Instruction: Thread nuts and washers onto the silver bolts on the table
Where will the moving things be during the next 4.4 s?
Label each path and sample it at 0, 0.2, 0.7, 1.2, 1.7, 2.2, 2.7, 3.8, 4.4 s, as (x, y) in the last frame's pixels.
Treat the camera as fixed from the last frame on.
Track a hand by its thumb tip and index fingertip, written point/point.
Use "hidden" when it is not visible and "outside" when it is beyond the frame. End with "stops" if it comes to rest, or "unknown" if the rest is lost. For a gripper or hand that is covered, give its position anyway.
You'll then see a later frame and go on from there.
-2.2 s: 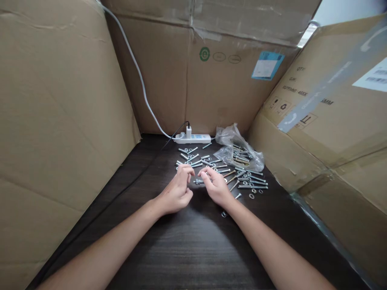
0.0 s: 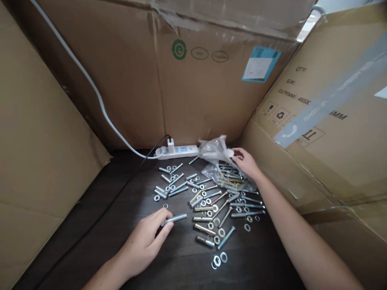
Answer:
silver bolt with sleeve and nut: (175, 219) (175, 220) (173, 219) (174, 220) (174, 221) (174, 220) (174, 220) (176, 219) (186, 231)
white-faced watch: (230, 153) (233, 156) (233, 158) (232, 159) (230, 160) (229, 161) (229, 159) hidden hidden
left hand: (172, 224)/(172, 230) (172, 224)/(170, 231) (171, 224)/(167, 233) (173, 225)/(168, 234) (173, 224)/(168, 233) (173, 225)/(167, 233) (174, 224)/(168, 232) (174, 223)/(174, 224) (181, 235)/(179, 240)
right hand: (232, 156)/(230, 151) (235, 161)/(235, 155) (238, 164)/(237, 156) (238, 166)/(236, 157) (237, 167)/(235, 158) (235, 168)/(234, 159) (235, 164)/(235, 157) (236, 153)/(232, 150) (195, 232)/(195, 239)

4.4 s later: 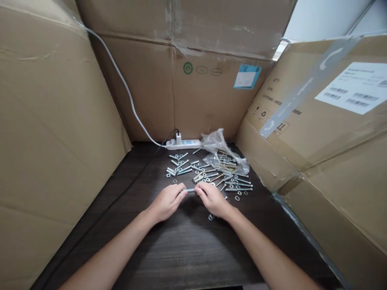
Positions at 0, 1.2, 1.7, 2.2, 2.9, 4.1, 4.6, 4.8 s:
silver bolt with sleeve and nut: (190, 190) (228, 159) hidden hidden hidden hidden hidden hidden
dark metal sleeve: (204, 205) (204, 205) (204, 205) (205, 205) (202, 200) (187, 191) (188, 193) (188, 196)
silver bolt: (220, 205) (220, 205) (220, 205) (218, 206) (210, 202) (187, 184) (192, 187) (192, 190)
left hand: (187, 192)/(185, 198) (178, 188)/(178, 194) (185, 196)/(187, 197) (199, 204)/(201, 204) (201, 200)/(204, 199) (191, 179)/(191, 182) (193, 183)/(195, 187) (195, 185)/(197, 191)
right hand: (197, 190)/(197, 196) (232, 161)/(229, 158) (224, 193)/(219, 194) (226, 201)/(221, 202) (213, 202)/(206, 197) (223, 214)/(219, 211) (225, 215)/(223, 215) (221, 213)/(222, 213)

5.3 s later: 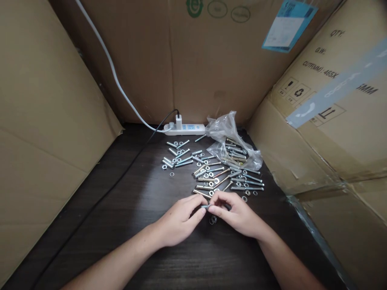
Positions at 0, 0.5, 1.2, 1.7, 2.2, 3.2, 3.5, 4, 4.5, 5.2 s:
silver bolt: (204, 207) (203, 206) (199, 199) (202, 202) (200, 200) (200, 200) (203, 204) (204, 206) (202, 202) (201, 200)
shiny silver washer: (214, 218) (214, 218) (215, 213) (211, 203) hidden hidden hidden hidden hidden hidden
thin spring washer: (212, 221) (212, 221) (212, 221) (212, 221) (212, 221) (211, 220) (208, 204) hidden hidden hidden
silver hex nut: (213, 200) (213, 200) (213, 200) (213, 200) (213, 200) (213, 200) (212, 200) (212, 198) (211, 197) (205, 201)
left hand: (206, 210)/(210, 213) (207, 212)/(209, 208) (204, 201)/(204, 208) (205, 205)/(208, 210) (205, 201)/(208, 208) (204, 201)/(206, 207) (206, 207)/(208, 211) (207, 210)/(212, 209) (208, 205)/(211, 210) (206, 201)/(212, 195)
right hand: (209, 209)/(213, 213) (213, 204)/(216, 210) (220, 219)/(215, 214) (216, 211)/(212, 204) (222, 210)/(218, 214) (214, 222)/(215, 222) (211, 208)/(212, 210) (211, 201)/(211, 206) (217, 197)/(209, 196) (212, 206)/(199, 192)

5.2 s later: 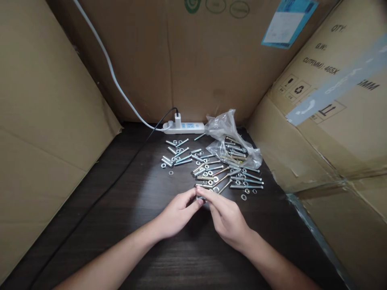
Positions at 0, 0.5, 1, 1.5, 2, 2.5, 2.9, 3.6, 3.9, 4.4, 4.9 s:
left hand: (204, 199)/(211, 193) (202, 200)/(207, 200) (202, 202)/(206, 202) (201, 203)/(205, 203) (202, 204)/(206, 204) (202, 205)/(206, 203) (201, 204)/(205, 202) (200, 205)/(204, 202) stops
right hand: (211, 205)/(198, 190) (208, 203)/(200, 195) (210, 200)/(206, 200) (208, 199)/(210, 207) (206, 201)/(207, 205) (207, 204)/(205, 203) (207, 201)/(206, 200) (205, 205)/(203, 200) (207, 198)/(210, 208) stops

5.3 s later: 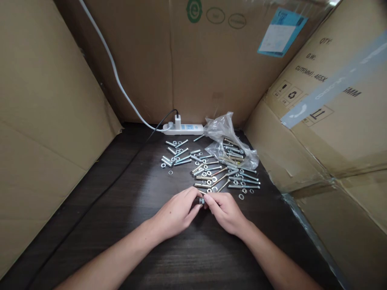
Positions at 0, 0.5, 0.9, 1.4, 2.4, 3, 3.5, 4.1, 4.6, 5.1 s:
dark metal sleeve: hidden hidden hidden hidden hidden hidden hidden (206, 196) (233, 148) (229, 154)
silver bolt: (200, 201) (200, 200) (200, 200) (200, 201) (200, 200) (200, 200) (200, 199) (208, 194) (236, 148) (231, 154)
silver hex nut: (203, 201) (202, 200) (202, 200) (202, 201) (203, 200) (202, 200) (202, 199) (214, 191) (240, 146) hidden
left hand: (199, 206)/(204, 203) (199, 207)/(204, 202) (198, 206)/(203, 201) (198, 207)/(203, 201) (197, 207)/(202, 203) (197, 207)/(203, 204) (198, 208)/(203, 204) (200, 200)/(198, 206) (194, 199)/(195, 201) (189, 195)/(194, 192)
right hand: (206, 198)/(208, 210) (204, 199)/(207, 210) (205, 199)/(206, 209) (205, 200)/(206, 209) (203, 206)/(203, 206) (203, 203)/(204, 210) (203, 204)/(205, 210) (214, 189)/(217, 199) (239, 150)/(241, 152) (230, 156)/(229, 156)

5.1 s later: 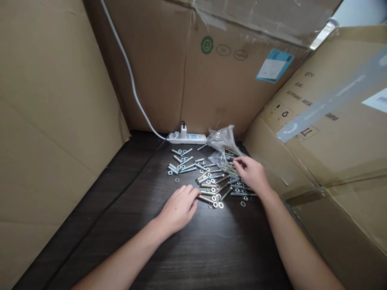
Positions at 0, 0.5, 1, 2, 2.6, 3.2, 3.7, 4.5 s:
brass-coloured bolt: (226, 194) (225, 195) (223, 193) (206, 185) (206, 190) (205, 194) (189, 186) (187, 177)
brass-coloured sleeve: (206, 199) (206, 199) (207, 199) (209, 191) (207, 192) (211, 196) (193, 195) (186, 188)
left hand: (196, 201)/(201, 199) (198, 203)/(200, 202) (198, 199)/(199, 201) (195, 190)/(196, 189) (199, 192)/(200, 191) (197, 190)/(194, 199) (188, 178)/(187, 188) (185, 177)/(188, 180)
right hand: (233, 165)/(232, 165) (232, 193)/(227, 192) (230, 195)/(225, 194) (218, 189)/(214, 187) (212, 197)/(206, 189) (214, 199)/(208, 191) (227, 199)/(222, 199) (227, 206)/(224, 202)

